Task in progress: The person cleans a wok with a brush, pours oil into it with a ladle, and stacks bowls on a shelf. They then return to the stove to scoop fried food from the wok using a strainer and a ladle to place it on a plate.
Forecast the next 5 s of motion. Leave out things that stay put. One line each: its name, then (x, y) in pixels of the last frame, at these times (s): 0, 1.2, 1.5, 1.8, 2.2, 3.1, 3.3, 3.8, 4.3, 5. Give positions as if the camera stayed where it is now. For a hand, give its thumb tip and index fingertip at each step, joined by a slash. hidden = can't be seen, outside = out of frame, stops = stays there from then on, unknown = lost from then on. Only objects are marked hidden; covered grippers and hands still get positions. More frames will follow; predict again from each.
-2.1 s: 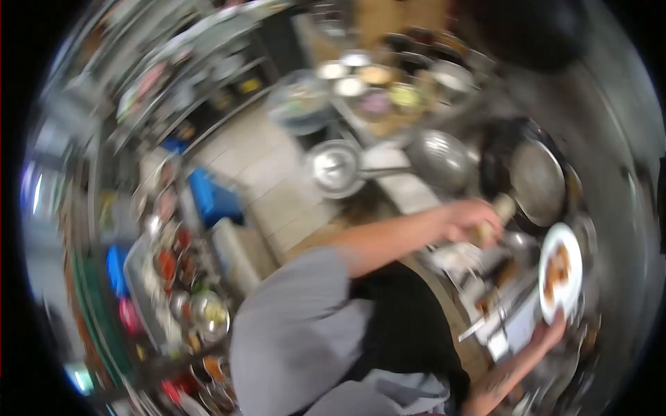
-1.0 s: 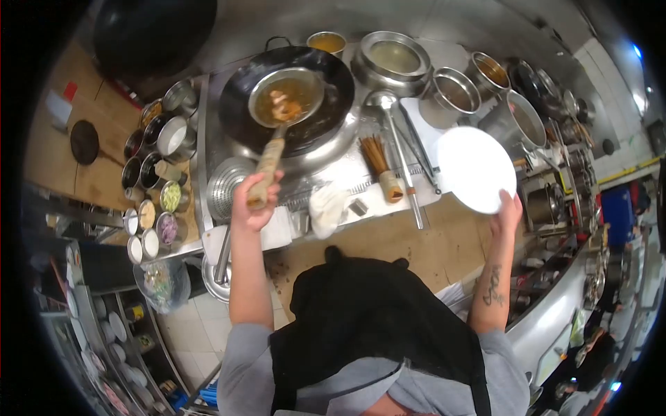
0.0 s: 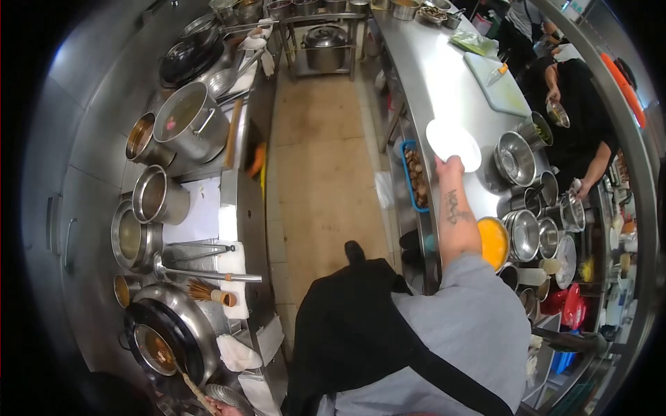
white oval plate: (453, 145) (462, 89) stops
left hand: (209, 415)/(203, 402) (286, 249)/(305, 240) (293, 217)/(310, 210) (287, 169)/(303, 164) (269, 73)/(284, 71) outside outside outside outside outside
right hand: (453, 154)/(454, 154) (447, 95)/(439, 114) (355, 211)/(352, 214) (351, 145)/(349, 151) (344, 68)/(344, 73) outside outside outside outside outside

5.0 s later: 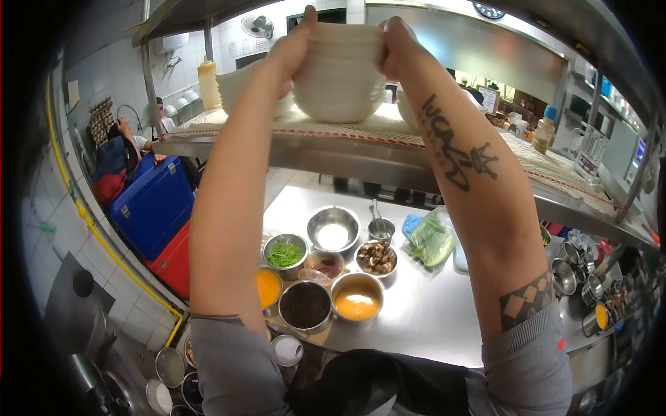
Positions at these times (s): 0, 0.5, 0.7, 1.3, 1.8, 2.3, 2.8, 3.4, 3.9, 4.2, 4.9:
white squarish bowl: (343, 30) (335, 29) (336, 33) (325, 34) (318, 33) (454, 172) (528, 310) (532, 338) (548, 322) stops
left hand: (317, 8)/(316, 35) (322, 18)/(299, 38) (325, 19)/(292, 39) (336, 81)/(313, 75) (333, 106)/(316, 92) (307, 76)/(270, 63) (460, 295)/(483, 306) (530, 344)/(531, 337) (547, 330)/(546, 314) (594, 338)/(598, 332) unknown
right hand: (381, 29)/(376, 33) (367, 17)/(361, 20) (370, 21)/(366, 27) (335, 46)/(349, 36) (330, 44)/(347, 28) (351, 10)/(363, 16) (548, 352)/(549, 346) outside/(544, 413) (559, 407)/(560, 404) (591, 380)/(590, 378) unknown

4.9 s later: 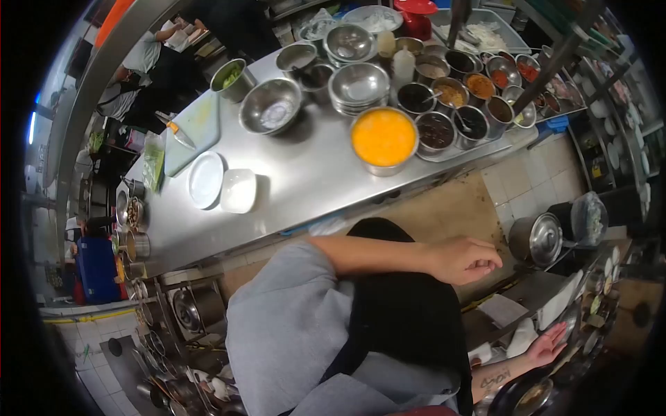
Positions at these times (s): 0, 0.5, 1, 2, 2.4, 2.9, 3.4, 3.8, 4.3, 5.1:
left hand: (485, 272)/(495, 267) (563, 242)/(567, 241) (608, 249)/(610, 254) (578, 296)/(577, 301) (570, 304)/(569, 310) (545, 309)/(551, 317) (546, 301)/(547, 312) (535, 246)/(533, 242) (523, 219)/(521, 219) (531, 230)/(528, 227)
right hand: (564, 341)/(566, 327) (565, 370)/(570, 358) (539, 385)/(538, 384) (503, 384)/(510, 395) (515, 375)/(519, 391) (445, 288)/(437, 293) (431, 283)/(425, 283) (498, 361)/(499, 379) (486, 373)/(491, 387) (500, 369)/(493, 389)

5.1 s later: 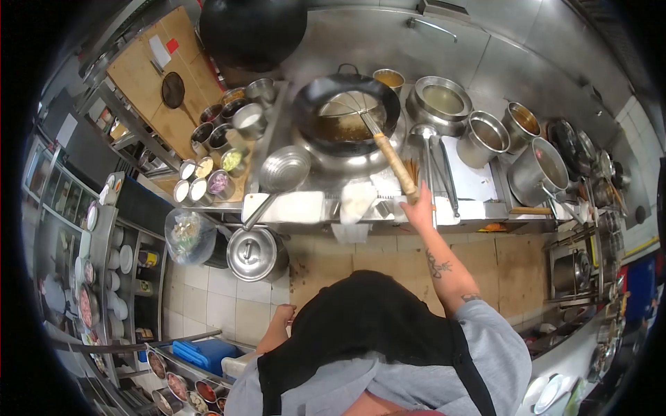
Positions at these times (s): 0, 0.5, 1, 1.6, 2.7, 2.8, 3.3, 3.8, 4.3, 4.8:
wire mesh strainer with wooden handle: (353, 109) (354, 109) (354, 109) (354, 109) (351, 109) (346, 113) (349, 108) (339, 112) (339, 116) (349, 114)
left hand: (296, 307)/(295, 308) (300, 293)/(299, 294) (312, 264)/(309, 259) (312, 240)/(305, 221) (290, 310)/(289, 310) (288, 310)/(288, 311) (291, 323)/(290, 323) (286, 323)/(287, 324) (286, 318)/(286, 320) (290, 327)/(292, 331)
right hand: (407, 201)/(423, 182) (407, 290)/(412, 289) (413, 301)/(415, 307) (416, 250)/(418, 251) (386, 152)/(383, 154) (382, 146)/(378, 149) (385, 153)/(383, 152) (380, 152)/(378, 153) (379, 136)/(375, 141) (370, 146)/(368, 147)

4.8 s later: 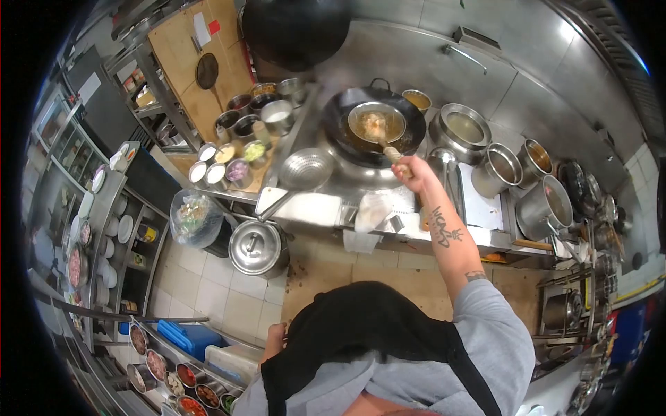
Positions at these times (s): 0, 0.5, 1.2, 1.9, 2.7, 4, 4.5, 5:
left hand: (286, 324)/(287, 329) (291, 319)/(291, 320) (292, 322)/(292, 320) (295, 318)/(292, 318) (300, 301)/(298, 302) (298, 304)/(298, 301) (302, 297)/(300, 297) (399, 157)/(403, 176)
right hand: (399, 160)/(396, 161) (409, 161)/(402, 164) (413, 161)/(405, 166) (396, 261)/(397, 270) (400, 303)/(400, 305) (408, 300)/(406, 306) (409, 305)/(406, 310) (416, 313)/(413, 316)

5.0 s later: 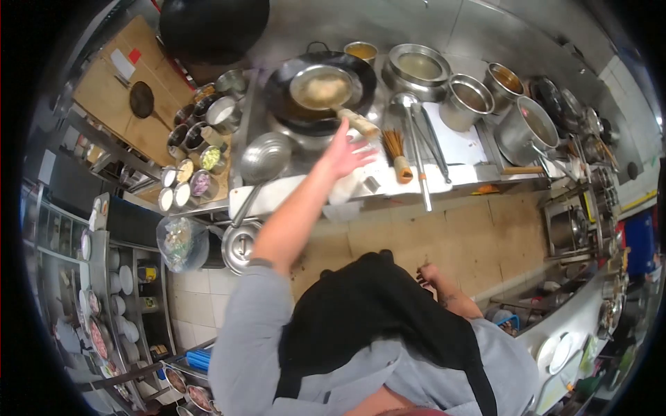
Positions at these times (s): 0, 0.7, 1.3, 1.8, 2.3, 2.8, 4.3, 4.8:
wire mesh strainer with wooden handle: (324, 92) (326, 75) (325, 89) (321, 86) stops
fried food pieces: (324, 89) (324, 73) (325, 89) stops
left hand: (347, 118)/(360, 136) (324, 139)/(324, 140) (308, 122)/(314, 126) (308, 123)/(312, 127) (281, 162)/(301, 168) (297, 280)/(297, 285) (306, 265)/(306, 270) (309, 259)/(309, 264)
right hand: (419, 269)/(417, 273) (422, 280)/(421, 280) (415, 273)/(416, 274) stops

